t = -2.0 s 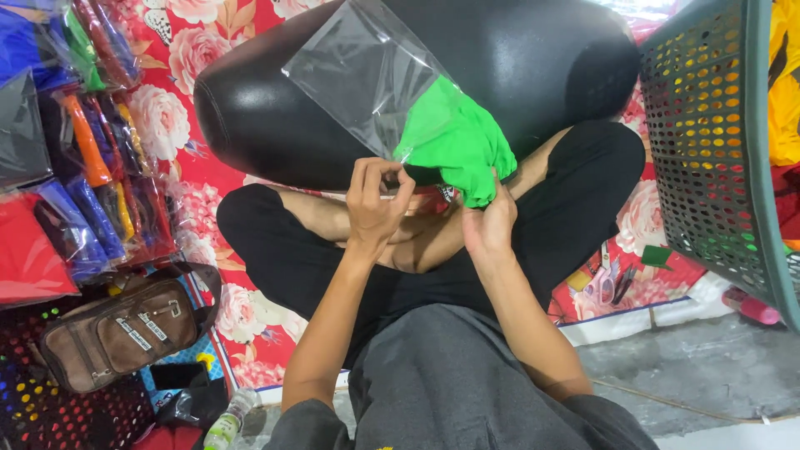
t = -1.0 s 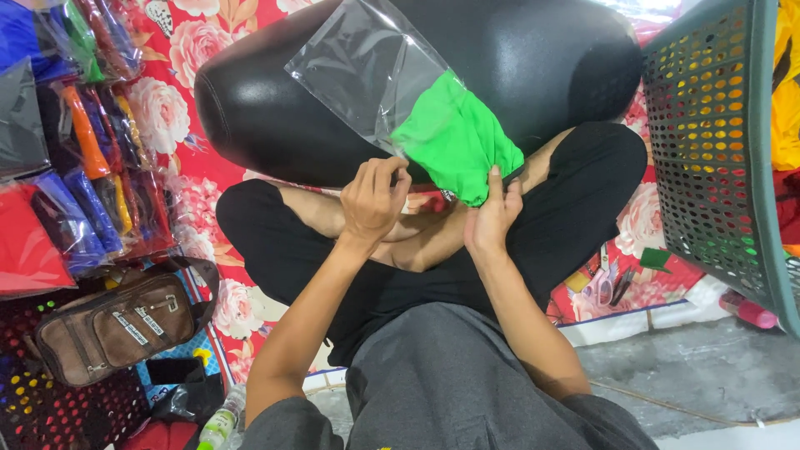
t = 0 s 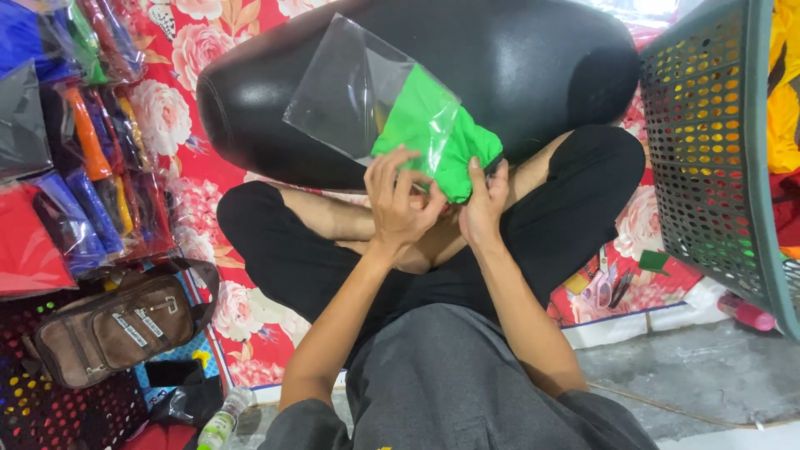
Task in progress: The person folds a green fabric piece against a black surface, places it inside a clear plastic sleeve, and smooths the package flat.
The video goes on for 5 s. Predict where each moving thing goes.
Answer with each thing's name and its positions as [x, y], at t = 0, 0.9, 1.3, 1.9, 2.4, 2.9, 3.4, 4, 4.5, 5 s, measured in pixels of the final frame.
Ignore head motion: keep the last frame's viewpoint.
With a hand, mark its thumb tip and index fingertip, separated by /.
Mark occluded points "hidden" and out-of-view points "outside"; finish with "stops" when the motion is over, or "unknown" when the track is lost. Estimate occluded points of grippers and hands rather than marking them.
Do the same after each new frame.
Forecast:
green fabric piece: [436, 132] [423, 115] [416, 112] [410, 104] [433, 93] [435, 85] [428, 93] [438, 99] [429, 90] [416, 88]
clear plastic sleeve: [372, 98] [396, 103] [413, 110] [410, 108] [431, 102] [435, 102] [426, 103] stops
left hand: [433, 181]/[424, 184] [476, 160]/[492, 125] [503, 170]/[521, 135] [506, 168]/[520, 134] [404, 153]/[397, 147] [436, 147]/[450, 149] [426, 149]/[438, 154] [389, 82]/[386, 90] [449, 145]/[442, 139] [454, 156]/[447, 143]
right hand: [473, 156]/[486, 147] [477, 147]/[479, 128] [479, 146]/[478, 129] [475, 123]/[469, 113] [472, 113]/[474, 106] [472, 109]/[476, 110] [467, 117]/[478, 116] [476, 130]/[482, 127] [470, 115]/[477, 95] [450, 117]/[449, 119]

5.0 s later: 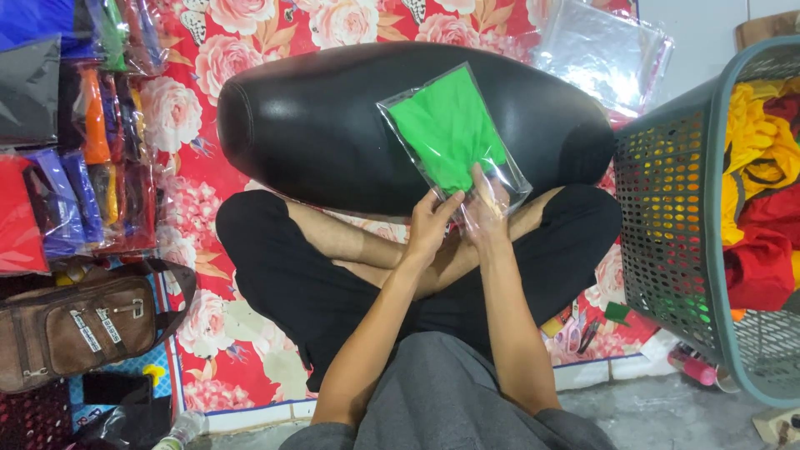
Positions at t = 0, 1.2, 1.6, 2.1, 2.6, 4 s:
green fabric piece: [448, 127] [428, 119] [410, 108] [412, 105] [418, 105] [422, 103]
clear plastic sleeve: [452, 140] [432, 137] [413, 123] [416, 125] stops
left hand: [466, 192]/[458, 181] [453, 177]/[439, 168] [416, 159]/[409, 163] [414, 178]/[410, 182] [388, 187]/[389, 192] [463, 141]/[488, 117]
right hand: [469, 158]/[467, 159] [470, 163]/[469, 158] [446, 167]/[448, 155] [467, 207]/[497, 172] [477, 176]/[476, 173] [484, 206]/[486, 208]

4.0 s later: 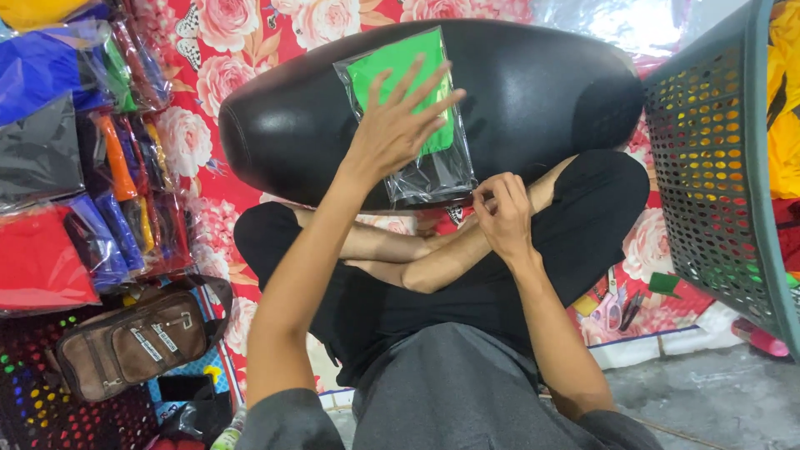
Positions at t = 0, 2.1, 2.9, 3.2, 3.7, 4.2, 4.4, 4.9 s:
green fabric piece: [402, 90] [402, 90] [402, 90] [402, 90] [402, 90] [402, 90] [402, 90] [417, 102]
clear plastic sleeve: [408, 117] [408, 117] [408, 117] [408, 117] [408, 117] [408, 117] [408, 117] [423, 124]
left hand: [445, 125]/[466, 96] [441, 161]/[472, 125] [443, 167]/[479, 133] [440, 165]/[478, 131] [446, 180]/[478, 149] [409, 154]/[402, 137] [372, 162]/[356, 166] [399, 167]/[386, 171]
right hand: [481, 189]/[481, 193] [363, 119]/[360, 91] [385, 142]/[382, 95] [381, 150]/[375, 107] [438, 158]/[440, 131] [504, 167]/[508, 158] [476, 145]/[489, 139] [443, 145]/[462, 142]

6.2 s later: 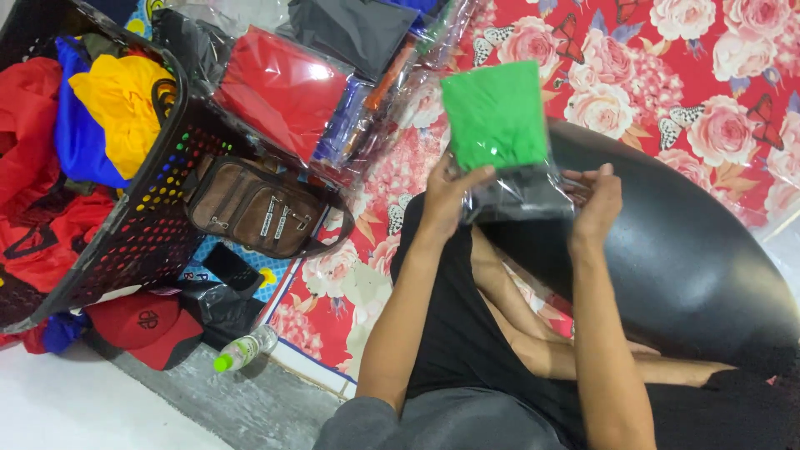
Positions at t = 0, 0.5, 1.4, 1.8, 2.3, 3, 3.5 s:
green fabric piece: [495, 117] [344, 9] [337, 16] [334, 13] [334, 13] hidden hidden
clear plastic sleeve: [502, 141] [369, 13] [362, 21] [355, 21] [355, 21] hidden hidden
left hand: [497, 168]/[473, 148] [390, 23]/[365, 51] [361, 56]/[378, 60] [358, 62]/[378, 80] [467, 164]/[460, 148] [473, 205]/[465, 200] [468, 205]/[464, 199]
right hand: [605, 166]/[581, 177] [555, 192]/[556, 195] [553, 193]/[552, 198] [550, 192]/[551, 202] [543, 191]/[548, 196] outside outside

